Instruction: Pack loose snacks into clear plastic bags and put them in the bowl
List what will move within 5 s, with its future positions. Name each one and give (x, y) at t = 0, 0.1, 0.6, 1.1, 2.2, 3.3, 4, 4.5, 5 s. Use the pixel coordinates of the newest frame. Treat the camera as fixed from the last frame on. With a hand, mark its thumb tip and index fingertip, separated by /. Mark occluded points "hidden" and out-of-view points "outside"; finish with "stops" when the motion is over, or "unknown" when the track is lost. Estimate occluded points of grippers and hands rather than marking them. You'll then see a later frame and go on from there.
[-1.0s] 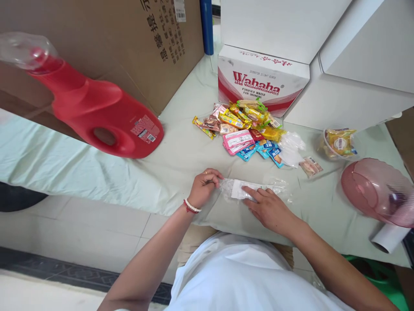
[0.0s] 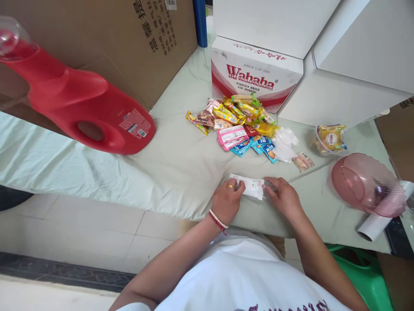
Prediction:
white snack packets: (247, 187) (246, 187) (247, 186) (239, 182) (248, 183) (345, 138) (345, 135) (349, 138) (349, 138)
clear plastic bag: (252, 187) (255, 188) (259, 189) (240, 183) (248, 184) (345, 138) (345, 135) (349, 138) (349, 138)
clear plastic bag: (285, 143) (285, 143) (285, 143) (285, 143) (285, 143) (285, 143) (285, 143) (283, 142) (281, 177)
left hand: (236, 190)/(242, 184) (235, 190)/(243, 183) (243, 192)/(250, 186) (243, 194)/(251, 189) (257, 209)/(262, 210) (208, 203)/(210, 200) (202, 205)/(210, 201) (200, 204)/(209, 203) (241, 189)/(243, 184)
right hand: (266, 185)/(265, 179) (277, 186)/(273, 184) (276, 190)/(277, 185) (249, 181)/(248, 184) (264, 190)/(255, 188) (337, 138)/(342, 138) (352, 127)/(351, 117) (293, 133)/(295, 136) (279, 174)/(278, 168)

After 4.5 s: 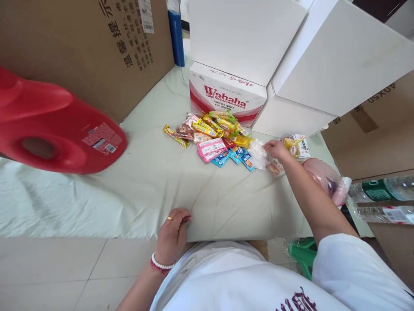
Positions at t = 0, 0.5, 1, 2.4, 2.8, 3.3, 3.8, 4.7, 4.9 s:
clear plastic bag: (258, 152) (257, 182) (242, 197) (227, 203) (231, 205) (235, 199) (234, 192) (219, 204) (220, 201)
left hand: (181, 221)/(192, 217) (223, 198)/(225, 193) (225, 214)/(228, 215) (221, 199)/(218, 202) (209, 209)/(207, 205) (236, 212)/(234, 207) (239, 201)/(240, 204) (202, 187)/(197, 188) (203, 193)/(200, 191)
right hand: (266, 144)/(267, 146) (257, 180)/(255, 175) (253, 185)/(252, 183) (236, 199)/(232, 194) (256, 186)/(256, 185) (250, 182)/(252, 184) (254, 179)/(252, 178) (240, 195)/(240, 196) (239, 193)/(240, 195)

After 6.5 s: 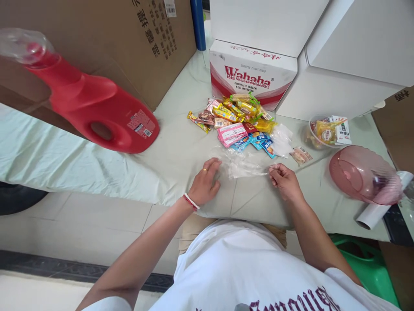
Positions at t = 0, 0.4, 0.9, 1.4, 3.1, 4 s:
clear plastic bag: (246, 166) (249, 165) (232, 175) (240, 181) stops
pink snack packets: (232, 134) (232, 134) (232, 134) (232, 134) (227, 136) (233, 179)
left hand: (216, 180)/(224, 163) (217, 174)/(222, 172) (220, 173)/(212, 183) (217, 198)/(218, 181) (225, 193)/(222, 173) (224, 196)/(218, 170)
right hand: (267, 168)/(270, 171) (276, 169)/(277, 172) (241, 183)/(236, 171) (285, 210)/(276, 213) (235, 144)/(227, 128) (236, 191)/(233, 174)

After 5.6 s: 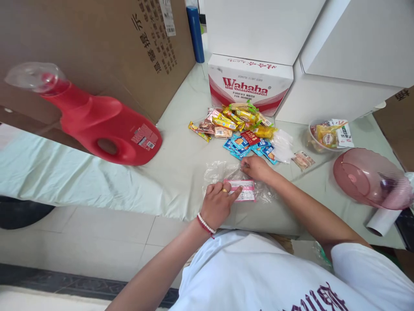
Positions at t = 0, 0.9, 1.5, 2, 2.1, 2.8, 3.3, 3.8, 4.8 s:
clear plastic bag: (239, 181) (234, 193) (243, 193) (245, 194) (247, 194) (231, 194) (247, 199) (299, 188) (327, 119)
pink snack packets: (241, 190) (236, 194) (236, 195) (240, 194) (240, 195) (231, 194) (246, 199) (299, 188) (327, 119)
right hand: (242, 169)/(240, 165) (243, 201)/(234, 200) (241, 202)/(232, 202) (262, 191)/(262, 186) (265, 189)/(263, 189) (238, 189)/(234, 190) (258, 199)/(253, 192) (315, 189)/(308, 182) (342, 110)/(339, 109)

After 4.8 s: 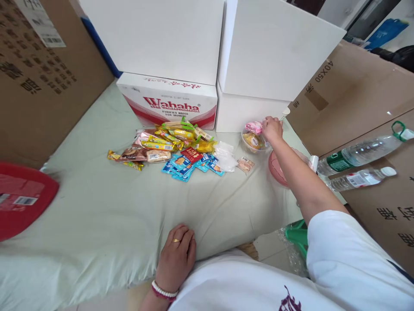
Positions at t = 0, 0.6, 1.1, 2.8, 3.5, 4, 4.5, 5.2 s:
white snack packets: (263, 138) (263, 138) (263, 138) (295, 129) (294, 129) (289, 125) (288, 121) (288, 121)
clear plastic bag: (254, 128) (258, 128) (258, 128) (292, 119) (293, 118) (290, 114) stops
pink snack packets: (254, 128) (258, 128) (258, 128) (292, 119) (293, 118) (290, 114) stops
pink plastic bowl: (281, 168) (285, 167) (265, 185) hidden (256, 141) stops
small clear bowl of snacks: (254, 141) (254, 141) (254, 141) (285, 128) (285, 127) (282, 125) stops
clear plastic bag: hidden hidden hidden hidden (224, 151) (224, 151) (224, 151) (234, 142)
left hand: (191, 237)/(196, 234) (191, 238)/(196, 235) (183, 233)/(183, 224) unknown
right hand: (261, 120)/(261, 119) (277, 147)/(277, 142) (283, 219)/(274, 219) (283, 140)/(283, 137) (295, 163)/(298, 162) (295, 125)/(287, 127) (292, 121)/(289, 123) (234, 151)/(237, 153)

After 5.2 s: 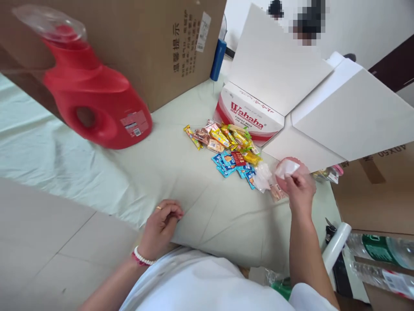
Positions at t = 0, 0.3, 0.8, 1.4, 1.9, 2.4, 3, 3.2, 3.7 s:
clear plastic bag: (287, 168) (238, 204) (240, 214) (228, 196) (232, 188) (232, 194) (235, 190) (231, 190) (232, 193)
left hand: (179, 216)/(184, 217) (224, 211)/(223, 203) (235, 220)/(235, 216) (217, 189)/(213, 194) (221, 178)/(219, 179) (222, 195)/(223, 184) (209, 172)/(207, 164) (207, 166)/(205, 163) (237, 205)/(229, 209)
right hand: (283, 176)/(283, 179) (248, 200)/(251, 209) (244, 200)/(244, 210) (240, 200)/(240, 202) (248, 187)/(247, 192) (240, 201)/(247, 184) (266, 216)/(260, 212) (258, 221)/(251, 217) (242, 231)/(231, 221)

